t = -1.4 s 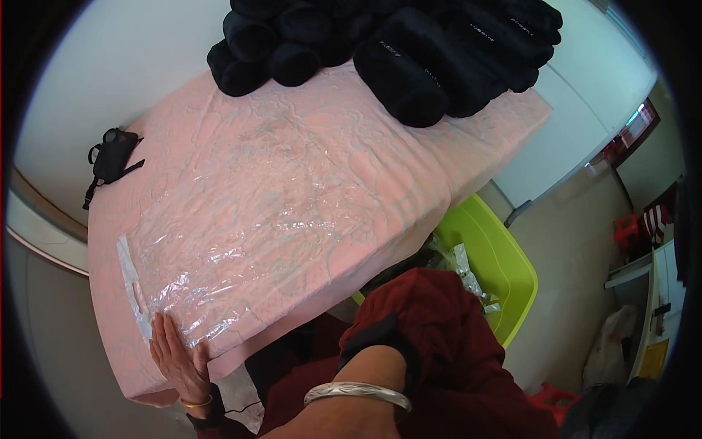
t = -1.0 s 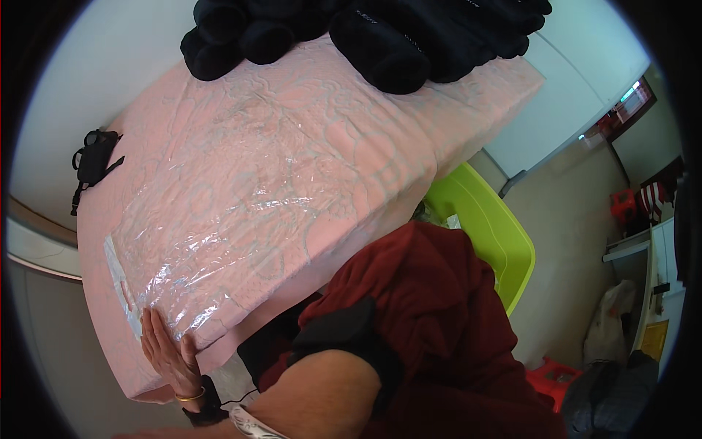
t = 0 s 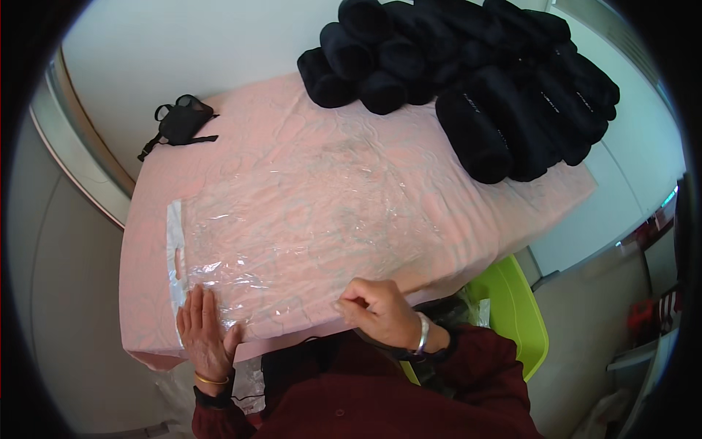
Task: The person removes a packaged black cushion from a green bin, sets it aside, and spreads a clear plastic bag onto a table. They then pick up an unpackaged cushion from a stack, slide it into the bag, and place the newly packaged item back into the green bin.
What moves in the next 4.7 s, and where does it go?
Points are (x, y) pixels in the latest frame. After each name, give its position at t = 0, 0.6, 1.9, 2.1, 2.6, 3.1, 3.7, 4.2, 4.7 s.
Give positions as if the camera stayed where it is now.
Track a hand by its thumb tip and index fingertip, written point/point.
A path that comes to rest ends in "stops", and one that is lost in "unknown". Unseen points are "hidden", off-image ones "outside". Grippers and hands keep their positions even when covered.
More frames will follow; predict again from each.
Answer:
clear plastic bag with white handle strip: (296, 239) (298, 243) (303, 254) (309, 256) (292, 250) (272, 253) (259, 238) (256, 247) (260, 242)
left hand: (245, 328)/(210, 296) (301, 348)/(264, 300) (249, 343)/(222, 301) (218, 339)/(214, 318) (202, 324)/(187, 299) (249, 345)/(240, 308) (213, 324)/(198, 295) (208, 340)/(201, 318) (294, 344)/(243, 297)
right hand: (335, 309)/(346, 305) (330, 348)/(321, 279) (389, 318)/(383, 267) (406, 304)/(393, 270) (386, 294)/(379, 264) (342, 354)/(340, 307) (350, 309)/(345, 294) (355, 300)/(345, 268) (343, 334)/(333, 267)

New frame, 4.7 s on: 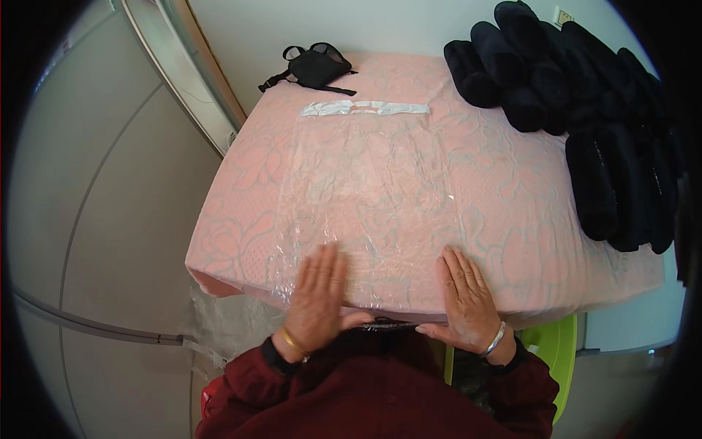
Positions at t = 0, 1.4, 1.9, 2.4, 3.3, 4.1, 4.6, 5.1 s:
clear plastic bag with white handle strip: (371, 206) (375, 215) (383, 224) (382, 240) (392, 258) (392, 266) (390, 277) (393, 266)
left hand: (374, 319)/(341, 256) (424, 333)/(405, 264) (328, 320)/(294, 263) (423, 333)/(403, 261) (358, 334)/(327, 272) (343, 325)/(311, 268) (401, 327)/(382, 266) (355, 307)/(326, 245)
right hand: (422, 326)/(444, 258) (436, 319)/(437, 275) (437, 343)/(452, 296) (403, 321)/(424, 264) (421, 341)/(453, 281) (427, 338)/(457, 283) (403, 322)/(416, 271) (437, 311)/(457, 260)

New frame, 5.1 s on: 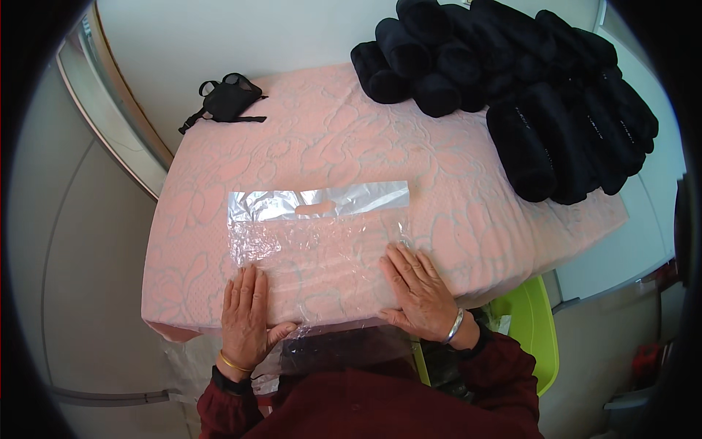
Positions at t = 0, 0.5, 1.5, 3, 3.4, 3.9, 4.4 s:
clear plastic bag with white handle strip: (324, 283) (324, 290) (327, 288) (337, 252) (330, 242) (309, 233) (285, 243)
left hand: (299, 329)/(259, 277) (314, 349)/(276, 292) (349, 307)/(333, 240) (226, 326)/(222, 323) (250, 335)/(260, 332) (212, 300)/(189, 281) (354, 324)/(326, 270)
right hand: (379, 316)/(386, 262) (376, 312)/(374, 262) (369, 285)/(367, 228) (432, 288)/(431, 249) (427, 286)/(429, 249) (431, 284)/(429, 257) (400, 319)/(399, 261)

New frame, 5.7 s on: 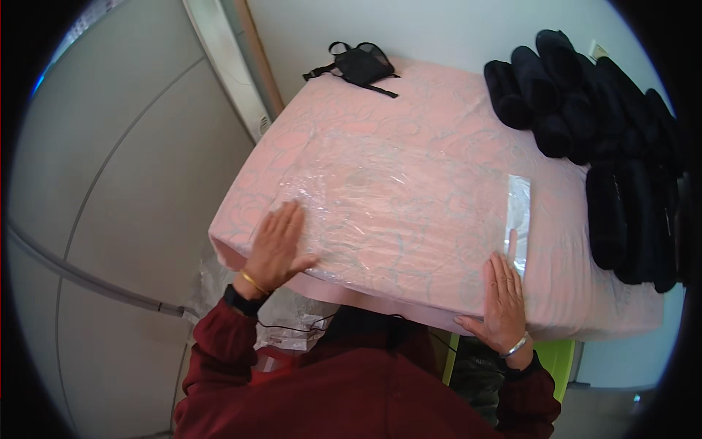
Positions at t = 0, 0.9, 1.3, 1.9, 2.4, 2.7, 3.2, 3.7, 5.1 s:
clear plastic bag with white handle strip: (395, 219) (397, 232) (398, 241) (395, 243) (405, 251) (394, 246) (398, 248) stops
left hand: (320, 262)/(297, 210) (417, 316)/(401, 250) (321, 290)/(295, 232) (411, 325)/(408, 258) (324, 269)/(299, 211) (432, 326)/(433, 256) (324, 249)/(299, 198) (415, 280)/(421, 212) (338, 160)/(342, 150)
right hand: (460, 316)/(489, 260) (463, 323)/(489, 264) (462, 334)/(490, 276) (458, 324)/(492, 261) (470, 316)/(496, 255) (458, 310)/(484, 254) (464, 296)/(483, 244) (470, 281)/(486, 231) (485, 314)/(493, 293)

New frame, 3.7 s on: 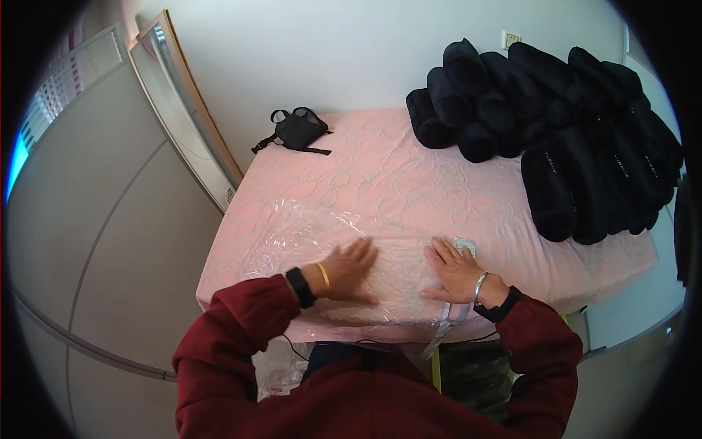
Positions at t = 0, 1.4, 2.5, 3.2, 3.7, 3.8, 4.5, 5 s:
clear plastic bag with white handle strip: (356, 280) (355, 281) (351, 248) (364, 234) stops
left hand: (375, 305)/(370, 248) (296, 219)/(298, 210) (249, 192)/(251, 199) (301, 252)/(296, 251) (317, 283)/(308, 251) (353, 325)/(354, 291) (357, 301)/(338, 264) (336, 295)/(310, 257)
right hand: (425, 295)/(432, 249) (436, 318)/(440, 299) (427, 337)/(424, 322) (442, 304)/(444, 284) (393, 327)/(389, 302) (385, 329)/(381, 302) (373, 310)/(386, 268) (389, 310)/(408, 264)

